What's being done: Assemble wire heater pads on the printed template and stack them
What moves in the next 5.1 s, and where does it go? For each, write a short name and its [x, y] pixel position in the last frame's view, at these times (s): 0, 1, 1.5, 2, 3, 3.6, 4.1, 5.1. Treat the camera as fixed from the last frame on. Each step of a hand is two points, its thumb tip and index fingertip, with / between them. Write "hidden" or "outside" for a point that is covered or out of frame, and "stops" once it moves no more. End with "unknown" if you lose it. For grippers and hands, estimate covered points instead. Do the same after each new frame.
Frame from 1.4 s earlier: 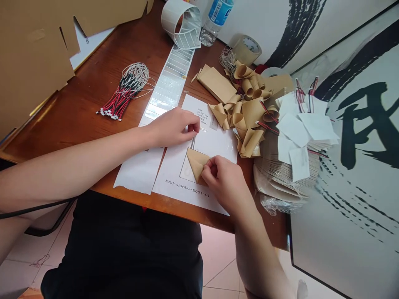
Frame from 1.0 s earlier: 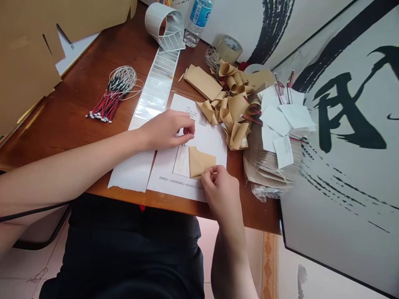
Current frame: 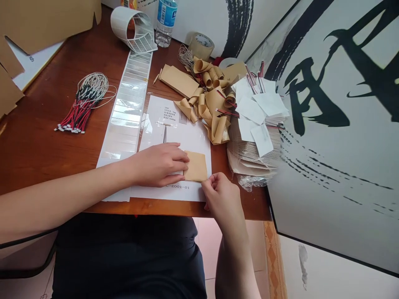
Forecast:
left hand: [183, 176]/[184, 173] [184, 179]/[183, 173] [183, 186]/[184, 176] [185, 187]/[186, 176] [183, 195]/[185, 184] [179, 169]/[172, 178] [173, 158]/[188, 153] [92, 112]/[81, 97]
right hand: [206, 182]/[208, 186] [200, 177]/[186, 166] [197, 177]/[184, 163] [190, 175]/[184, 156] [186, 163]/[190, 156] [186, 174]/[190, 160] [192, 167]/[197, 159] [166, 132]/[167, 139]

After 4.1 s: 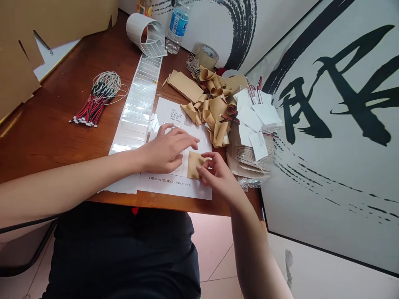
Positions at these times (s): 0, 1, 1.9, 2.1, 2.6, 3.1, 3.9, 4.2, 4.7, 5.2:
brown backing paper of adhesive pad: [196, 165] [213, 164] stops
heater wire with red and black leads: hidden [100, 89] [89, 71] [81, 63] [66, 65] [136, 100] [183, 119] [186, 126] [193, 119] [194, 121]
left hand: [180, 156]/[194, 152] [105, 107]/[95, 93] [96, 80]/[87, 82] [85, 64]/[82, 71] [73, 52]/[57, 37] [139, 61]/[136, 60] [176, 87]/[176, 100] [184, 129]/[180, 133] [176, 117]/[168, 120] [181, 126]/[174, 121]
right hand: [196, 165]/[200, 158] [174, 131]/[175, 137] [182, 124]/[181, 132] [181, 124]/[181, 132] [178, 125]/[178, 133] [141, 149]/[151, 124] [190, 116]/[188, 122] [190, 116]/[189, 123] [198, 110]/[195, 118] [205, 109]/[192, 116]

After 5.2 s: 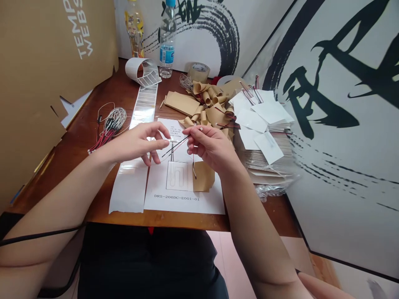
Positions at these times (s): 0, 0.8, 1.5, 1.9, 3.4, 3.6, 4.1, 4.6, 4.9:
heater wire with red and black leads: [185, 139] [179, 151] [183, 117] [179, 125] [179, 148] [177, 150] stops
left hand: [174, 145]/[169, 141] [175, 143]/[187, 139] [166, 125]/[169, 125] [168, 138]/[169, 139] [171, 140]/[174, 141] [169, 141]/[174, 143] [168, 141]/[174, 144] [172, 143]/[172, 142] [168, 140]/[174, 143]
right hand: [190, 128]/[184, 134] [174, 141]/[175, 152] [224, 120]/[183, 130] [230, 128]/[227, 132] [177, 148]/[173, 152] [175, 154]/[171, 159] [173, 162]/[171, 168] [173, 162]/[171, 166] [174, 160]/[172, 165]

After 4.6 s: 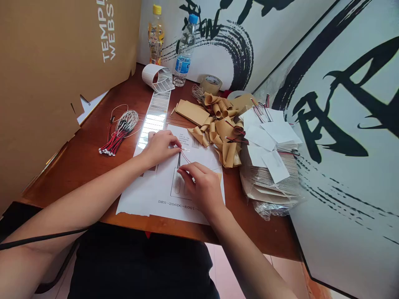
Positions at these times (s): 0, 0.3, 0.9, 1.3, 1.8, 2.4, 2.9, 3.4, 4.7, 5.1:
left hand: [180, 149]/[180, 148] [177, 146]/[182, 149] [180, 148]/[180, 149] [179, 148]/[181, 149] [179, 147]/[181, 149] [174, 146]/[181, 148] [174, 145]/[181, 149] [177, 148]/[180, 150] [183, 161]/[181, 151] [183, 162]/[180, 151]
right hand: [181, 169]/[178, 173] [182, 167]/[179, 171] [182, 167]/[179, 170] [183, 166]/[181, 171] [179, 170]/[179, 177] [184, 169]/[178, 170] [181, 171]/[177, 175] [183, 172]/[178, 176] [181, 176]/[177, 181] [180, 176]/[177, 181]

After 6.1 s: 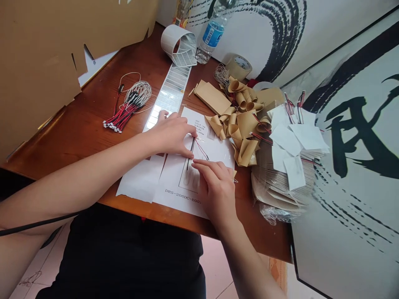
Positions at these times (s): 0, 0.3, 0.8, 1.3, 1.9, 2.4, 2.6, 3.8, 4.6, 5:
left hand: [195, 156]/[193, 138] [195, 155]/[193, 138] [195, 155]/[193, 138] [195, 156]/[193, 138] [195, 155]/[193, 138] [195, 156]/[194, 138] [195, 156]/[194, 138] [195, 154]/[193, 138] [190, 136]/[193, 137] [195, 136]/[193, 137]
right hand: [203, 169]/[190, 166] [205, 174]/[189, 168] [204, 174]/[187, 168] [206, 175]/[188, 171] [206, 176]/[187, 171] [208, 176]/[187, 175] [210, 177]/[189, 170] [216, 169]/[221, 160] [205, 171]/[200, 175] [204, 175]/[193, 179]

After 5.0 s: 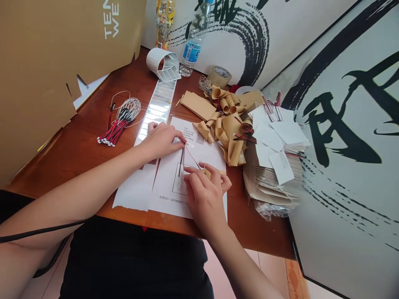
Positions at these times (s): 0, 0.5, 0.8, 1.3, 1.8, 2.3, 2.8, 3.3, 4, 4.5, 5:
left hand: [185, 144]/[184, 144] [183, 141]/[184, 144] [187, 143]/[183, 144] [187, 153]/[184, 144] [186, 161]/[184, 144] [186, 165]/[184, 144] [188, 168]/[185, 144] stops
right hand: [195, 179]/[186, 184] [193, 181]/[182, 184] [190, 180]/[181, 184] [188, 180]/[182, 185] [188, 180]/[181, 185] [188, 180]/[182, 184] [185, 186]/[178, 186] [192, 194]/[181, 192] [191, 195]/[176, 193] [187, 192]/[178, 195] [194, 195]/[179, 197]

